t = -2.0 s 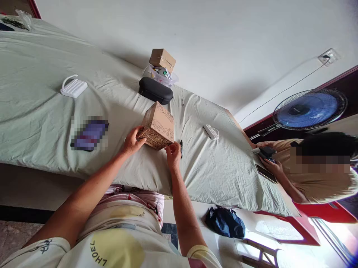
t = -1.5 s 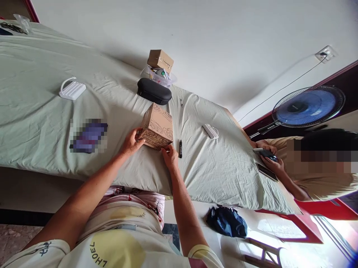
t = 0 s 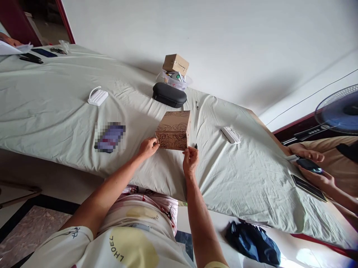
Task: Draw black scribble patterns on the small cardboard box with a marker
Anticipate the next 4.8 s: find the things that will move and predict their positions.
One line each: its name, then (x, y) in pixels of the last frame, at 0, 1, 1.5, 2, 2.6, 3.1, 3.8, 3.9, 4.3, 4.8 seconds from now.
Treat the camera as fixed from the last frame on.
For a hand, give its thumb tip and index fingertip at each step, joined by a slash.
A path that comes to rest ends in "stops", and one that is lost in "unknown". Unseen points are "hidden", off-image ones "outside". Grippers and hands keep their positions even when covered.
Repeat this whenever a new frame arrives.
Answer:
cardboard box with black scribbles: (173, 130) (173, 132) (173, 131) (173, 131) (177, 138) (175, 135) (179, 131) (176, 130) (171, 135) (171, 131)
left hand: (157, 144)/(156, 145) (152, 136)/(152, 139) (165, 148)/(162, 131) (165, 148)/(169, 136) (163, 153)/(162, 133) (157, 137)/(155, 123) (160, 138)/(152, 131) (158, 137)/(151, 129) (157, 135)/(153, 125) (168, 150)/(171, 142)
right hand: (187, 148)/(187, 148) (183, 152)/(181, 151) (174, 152)/(173, 154) (170, 154)/(168, 155) (188, 148)/(188, 151) (188, 146)/(189, 149) (186, 146)/(192, 144) (189, 147)/(193, 144) (181, 151)/(181, 148) (179, 149)/(177, 143)

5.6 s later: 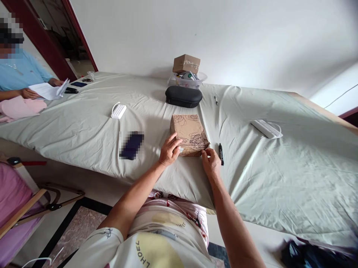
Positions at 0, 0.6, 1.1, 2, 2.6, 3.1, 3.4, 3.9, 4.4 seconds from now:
cardboard box with black scribbles: (189, 135) (189, 135) (189, 132) (195, 131) (195, 130) (194, 132) (195, 132) (197, 131) (193, 131)
left hand: (178, 146)/(181, 140) (177, 145)/(179, 139) (176, 143)/(177, 137) (179, 145)/(175, 141) (178, 146)/(173, 147) (186, 153)/(176, 142) (186, 152)/(176, 141) (179, 146)/(177, 137) (174, 143)/(176, 135)
right hand: (202, 150)/(204, 152) (202, 149)/(202, 151) (202, 149)/(203, 149) (204, 150)/(211, 142) (196, 153)/(198, 151) (191, 155)/(197, 156) (190, 154)/(197, 157) (192, 154)/(193, 158) (205, 150)/(209, 145)

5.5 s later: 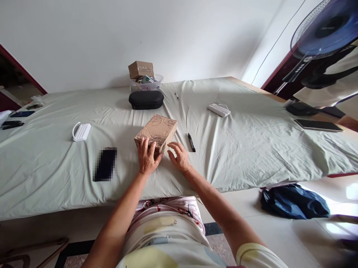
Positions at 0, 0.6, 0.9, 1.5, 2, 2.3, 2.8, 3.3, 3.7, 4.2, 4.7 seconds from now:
left hand: (162, 152)/(156, 142) (153, 151)/(153, 145) (145, 150)/(146, 143) (145, 151)/(140, 143) (145, 147)/(138, 140) (139, 149)/(137, 143) (141, 145)/(139, 144) (146, 148)/(139, 142) stops
right hand: (169, 151)/(165, 145) (169, 148)/(166, 138) (177, 145)/(178, 136) (176, 148)/(175, 143) (178, 145)/(179, 137) (185, 143)/(184, 137) (180, 141)/(180, 140) (174, 149)/(176, 146) (177, 150)/(176, 145) stops

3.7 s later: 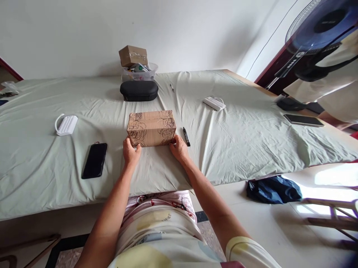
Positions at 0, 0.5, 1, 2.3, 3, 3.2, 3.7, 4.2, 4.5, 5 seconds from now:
left hand: (138, 145)/(131, 138) (137, 145)/(132, 139) (137, 145)/(132, 138) (134, 141)/(131, 136) (156, 148)/(154, 138) (155, 149)/(154, 139) (142, 144)/(144, 137) (146, 142)/(138, 135) (145, 144)/(138, 136) (143, 142)/(136, 131)
right hand: (171, 144)/(170, 139) (171, 144)/(169, 138) (171, 144)/(169, 138) (174, 138)/(175, 134) (159, 151)/(152, 145) (163, 145)/(157, 140) (171, 136)/(171, 135) (168, 143)/(167, 143) (167, 143)/(166, 143) (165, 143)/(163, 145)

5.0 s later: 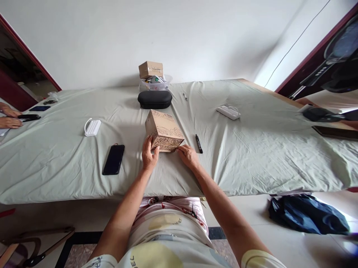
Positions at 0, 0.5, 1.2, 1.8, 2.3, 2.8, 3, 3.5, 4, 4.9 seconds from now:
cardboard box with black scribbles: (164, 131) (163, 132) (168, 130) (165, 135) (168, 142) (163, 141) (166, 142) (169, 140) (168, 136) (168, 136)
left hand: (157, 146)/(151, 137) (155, 147)/(152, 138) (161, 149)/(159, 141) (148, 146)/(149, 138) (156, 149)/(158, 143) (147, 147)/(148, 138) (150, 148)/(150, 138) (155, 150)/(159, 143) (154, 147)/(150, 138) (153, 154)/(149, 144)
right hand: (177, 149)/(175, 151) (180, 145)/(180, 138) (177, 150)/(177, 152) (179, 147)/(181, 137) (183, 147)/(180, 137) (173, 154)/(170, 143) (167, 157)/(164, 148) (187, 140)/(188, 137) (185, 147)/(185, 145) (186, 150)/(186, 144)

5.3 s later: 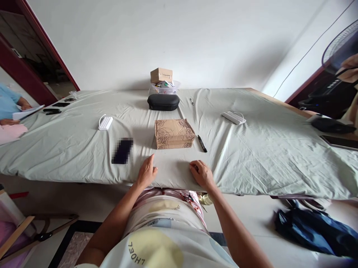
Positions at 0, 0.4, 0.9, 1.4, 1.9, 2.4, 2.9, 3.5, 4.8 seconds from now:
left hand: (155, 167)/(156, 156) (150, 164)/(153, 160) (163, 142)/(155, 132) (161, 145)/(157, 138) (162, 145)/(157, 138) (161, 145)/(157, 138) (161, 145)/(157, 141) (161, 144)/(156, 136) (157, 141)/(154, 137)
right hand: (190, 166)/(189, 167) (207, 158)/(204, 156) (188, 137)/(190, 133) (187, 139)/(189, 143) (185, 146)/(187, 139) (187, 147)/(188, 138) (186, 147)/(187, 140) (188, 148)/(188, 138) (198, 139)/(197, 135)

